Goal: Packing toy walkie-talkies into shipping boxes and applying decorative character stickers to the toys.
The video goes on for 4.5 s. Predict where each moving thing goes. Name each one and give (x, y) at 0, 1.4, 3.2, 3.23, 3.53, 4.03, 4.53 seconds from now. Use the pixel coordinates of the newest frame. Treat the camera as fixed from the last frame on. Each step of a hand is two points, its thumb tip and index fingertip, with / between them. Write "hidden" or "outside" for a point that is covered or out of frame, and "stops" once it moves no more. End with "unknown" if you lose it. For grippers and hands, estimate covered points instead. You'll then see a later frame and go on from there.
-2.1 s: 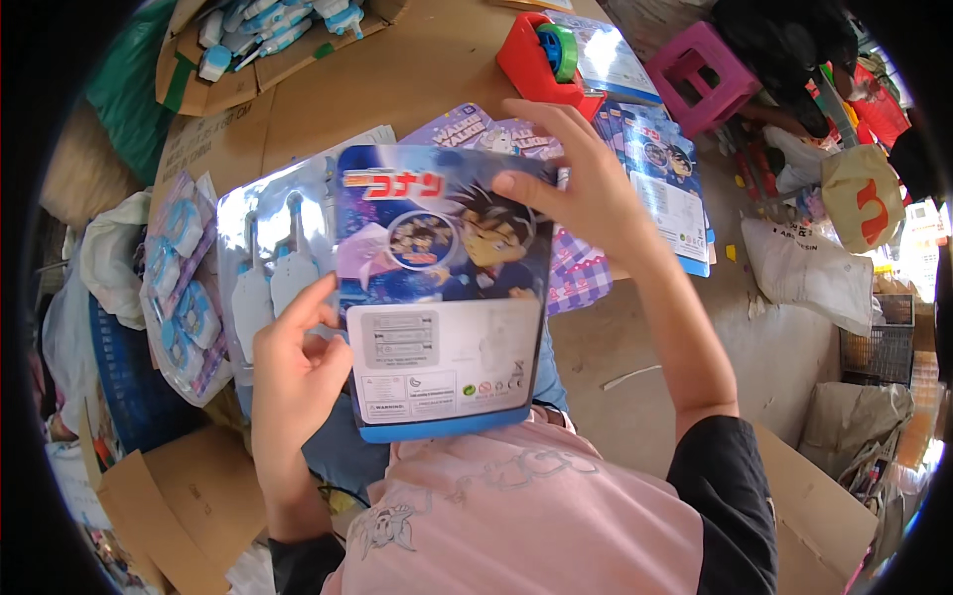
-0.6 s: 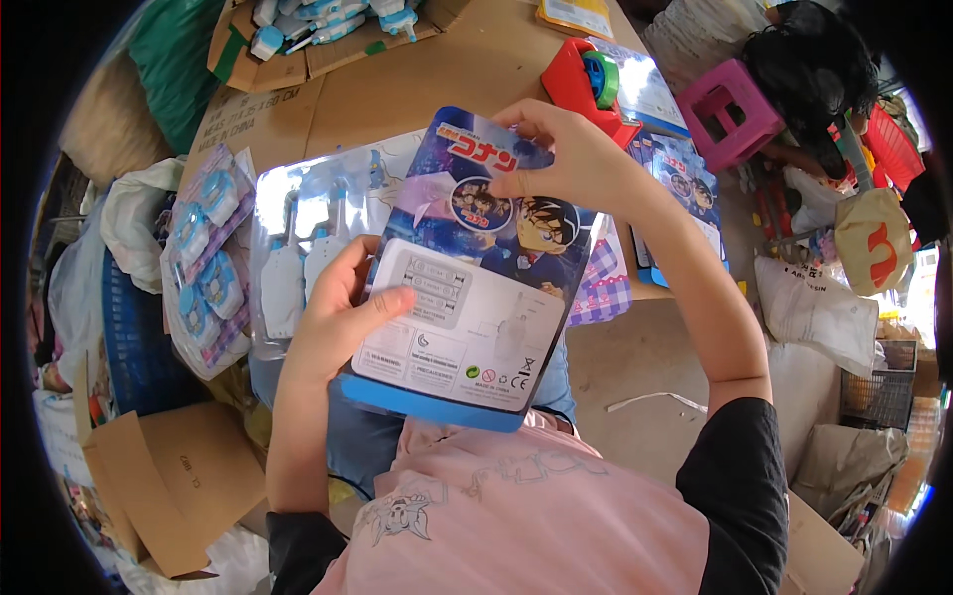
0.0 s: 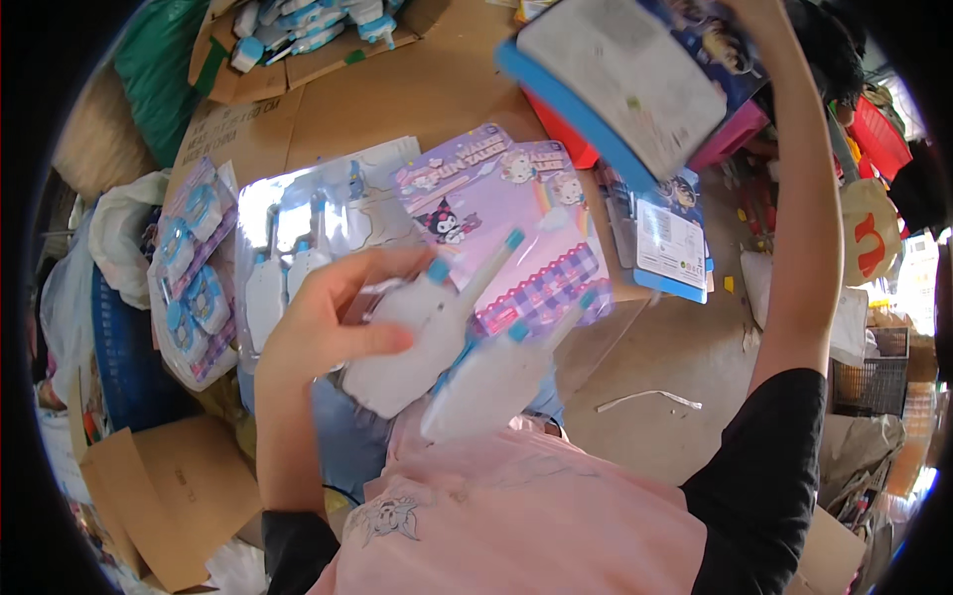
blue Detective Conan backing card: (640, 74) (623, 212) stops
clear blister tray with two walkie-talkies: (454, 342) (340, 324) (364, 369) (364, 371) (357, 414) hidden hidden
purple Fun Walkie Talkie backing card: (514, 231) outside (379, 224) (378, 225) (361, 278) (294, 243) (305, 250)
left hand: (406, 341)/(414, 254) (234, 311)/(269, 276) (281, 306)/(311, 275) (280, 305)/(310, 274) (280, 293)/(300, 260) (279, 248)/(280, 214) (298, 260)/(258, 193)
right hand: outside (758, 47)/(763, 35) (513, 93)/(495, 68) (510, 97)/(492, 72) (467, 134)/(443, 115) (484, 163)/(495, 132) (423, 270)/(432, 188)

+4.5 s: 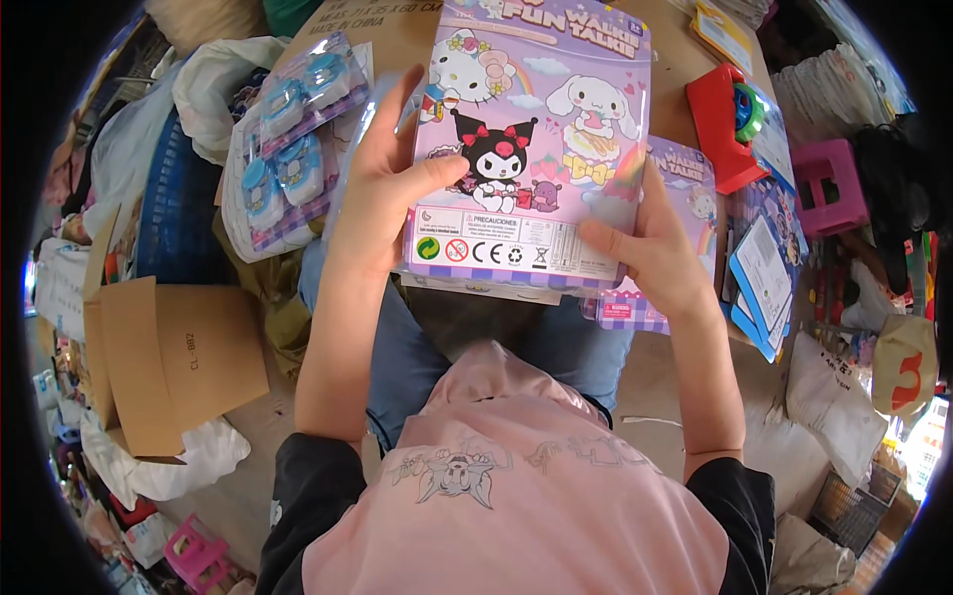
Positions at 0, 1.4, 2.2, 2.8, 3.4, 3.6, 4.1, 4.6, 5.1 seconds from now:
clear blister tray with two walkie-talkies: hidden hidden hidden hidden hidden hidden hidden (331, 44) (369, 28)
purple Fun Walkie Talkie backing card: (529, 146) (527, 172) (505, 168) (481, 169) (486, 188) (498, 192) outside (327, 61) (418, 42)
clear blister tray with two walkie-talkies: (415, 119) (415, 119) (415, 119) (415, 119) (415, 119) (415, 119) (415, 119) (336, 181) (411, 108)
left hand: (463, 158)/(427, 75) (424, 137)/(432, 151) (433, 115)/(433, 127) (385, 129)/(395, 137) (403, 148)/(401, 168) (412, 156)/(419, 168) (327, 187)/(313, 192) (354, 191)/(343, 191) (321, 158)/(318, 155)
right hand: (584, 224)/(607, 150) (596, 233)/(619, 169) (572, 251)/(613, 175) (634, 159)/(592, 174) (580, 183)/(590, 172) (592, 183)/(595, 174) outside (340, 73)/(341, 55) (587, 249)/(632, 188)

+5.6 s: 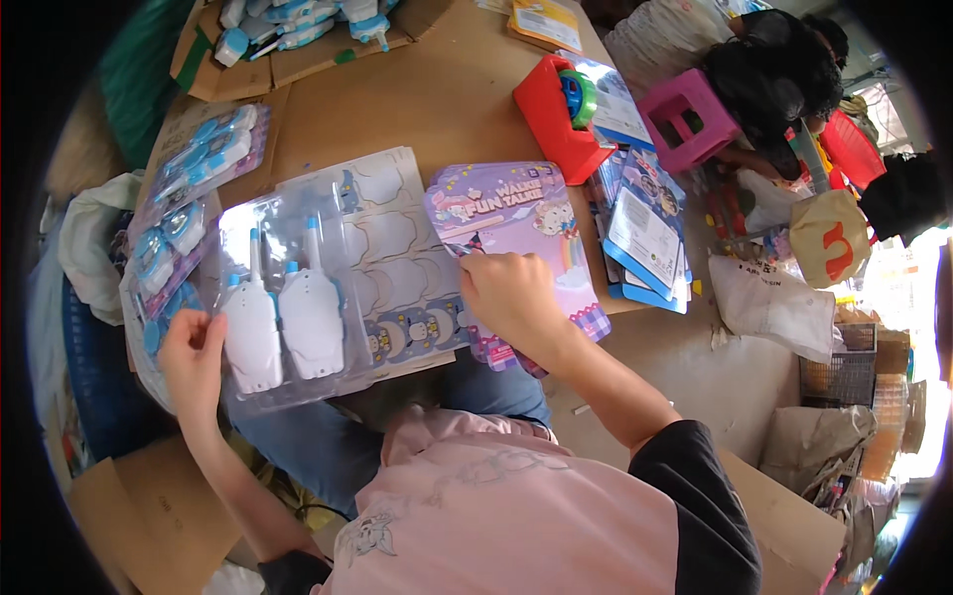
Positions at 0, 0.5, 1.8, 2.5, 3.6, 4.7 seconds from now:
clear blister tray with two walkie-talkies: (283, 305) (245, 264) (372, 350) (368, 397) hidden hidden
purple Fun Walkie Talkie backing card: (514, 245) (521, 262) (442, 91) (400, 220) (315, 207) (429, 193)
left hand: (213, 321)/(207, 320) (168, 295)/(176, 288) (319, 339)/(321, 279) (312, 350)/(315, 302) (302, 273)/(278, 222) (341, 261)/(318, 205)
right hand: (469, 275)/(475, 275) (469, 294)/(477, 248) (552, 83)/(545, 73) (474, 65)/(456, 46) (423, 246)/(424, 171) (599, 143)/(596, 152)

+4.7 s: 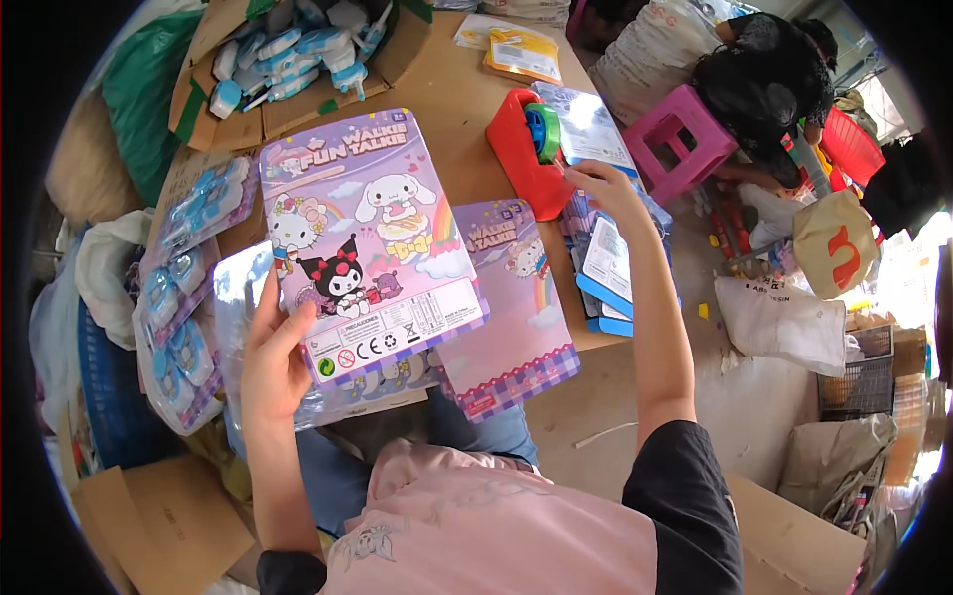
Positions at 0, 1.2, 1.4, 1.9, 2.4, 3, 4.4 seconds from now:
purple Fun Walkie Talkie backing card: (372, 242) (323, 223) (313, 227) (323, 224) (329, 247) (324, 251) (296, 256)
left hand: (307, 305)/(292, 253) (353, 322)/(297, 252) (350, 333)/(297, 263) (348, 334)/(299, 267) (262, 307)/(277, 282) (284, 314)/(269, 275) (288, 348)/(274, 312)
right hand: (570, 172)/(570, 182) (325, 291)/(318, 285) (309, 300)/(302, 292) (296, 308)/(302, 262) (315, 366)/(321, 349) (565, 167)/(564, 168) (406, 199)/(401, 220)

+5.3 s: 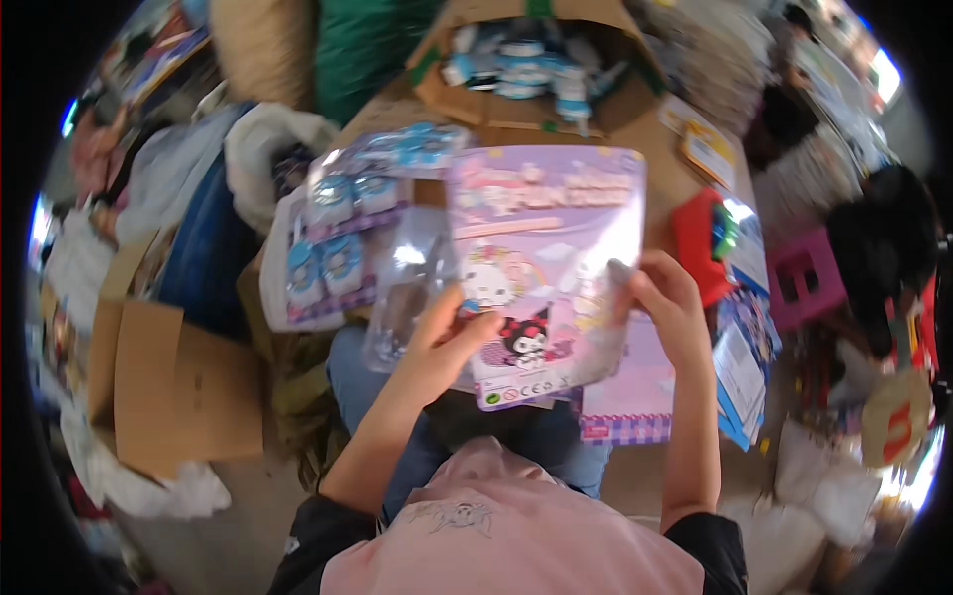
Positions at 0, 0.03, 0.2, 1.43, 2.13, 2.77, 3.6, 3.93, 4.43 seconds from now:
purple Fun Walkie Talkie backing card: (543, 272) (552, 273) (532, 274) (423, 208) (259, 335) (330, 252) (342, 177) (389, 151) (329, 205)
large open cardboard shipping box: (179, 384) (179, 384) (179, 384) (140, 420) (151, 454) (174, 456) (326, 491) stops
pink packaged walkie-talkie set: hidden hidden hidden (143, 428) (143, 428) (143, 428) (287, 468) (290, 454) (265, 512)
left hand: (488, 323)/(488, 289) (493, 324)/(493, 287) (480, 322)/(483, 283) (170, 471)/(163, 473) (155, 533)/(135, 495) (221, 503)/(209, 513) (281, 486)/(270, 466) (335, 487)/(313, 465) (228, 499)/(224, 484)
right hand: (620, 270)/(617, 268) (623, 271)/(621, 272) (622, 259)/(619, 268) (509, 288)/(526, 195) (314, 387)/(305, 272) (404, 308)/(425, 214) (429, 193)/(439, 132) (465, 171)/(484, 113) (376, 205)/(400, 147)

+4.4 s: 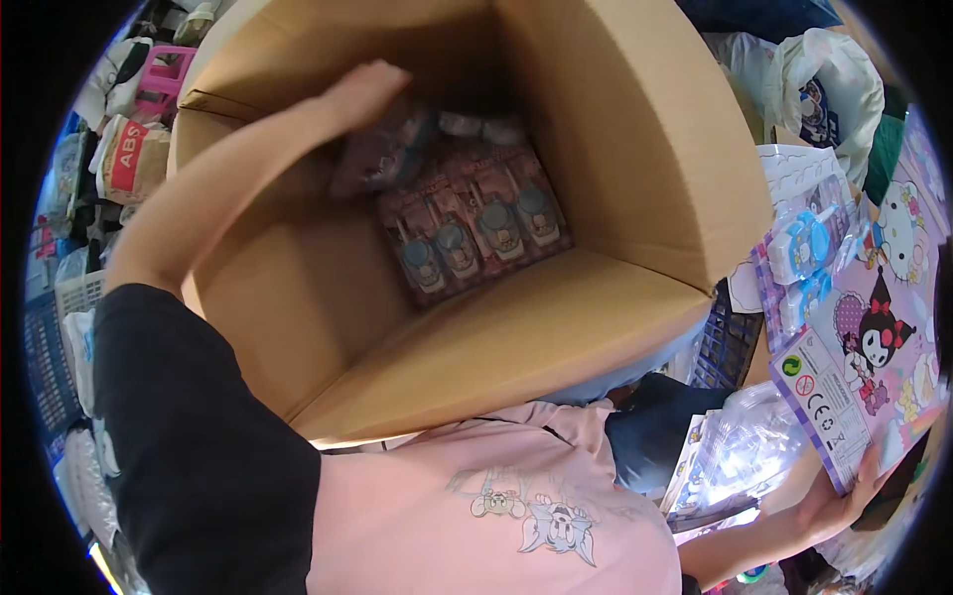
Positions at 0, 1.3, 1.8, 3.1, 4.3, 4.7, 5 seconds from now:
purple Fun Walkie Talkie backing card: (879, 320) (871, 350) (870, 335) (880, 385) (875, 371) (886, 388) (927, 417)
pink packaged walkie-talkie set: (390, 149) (507, 181) (491, 155) (507, 149) stops
left hand: (385, 93)/(405, 79) (516, 263)/(522, 191) (501, 227)/(499, 174) (498, 182)/(501, 134) (507, 192)/(513, 169) (408, 186)/(417, 167) (406, 141)/(400, 142)
right hand: (876, 455)/(895, 435) (846, 496)/(871, 468) (849, 491)/(874, 462) (848, 524)/(865, 506) (846, 510)/(859, 486) (840, 519)/(857, 505) unknown

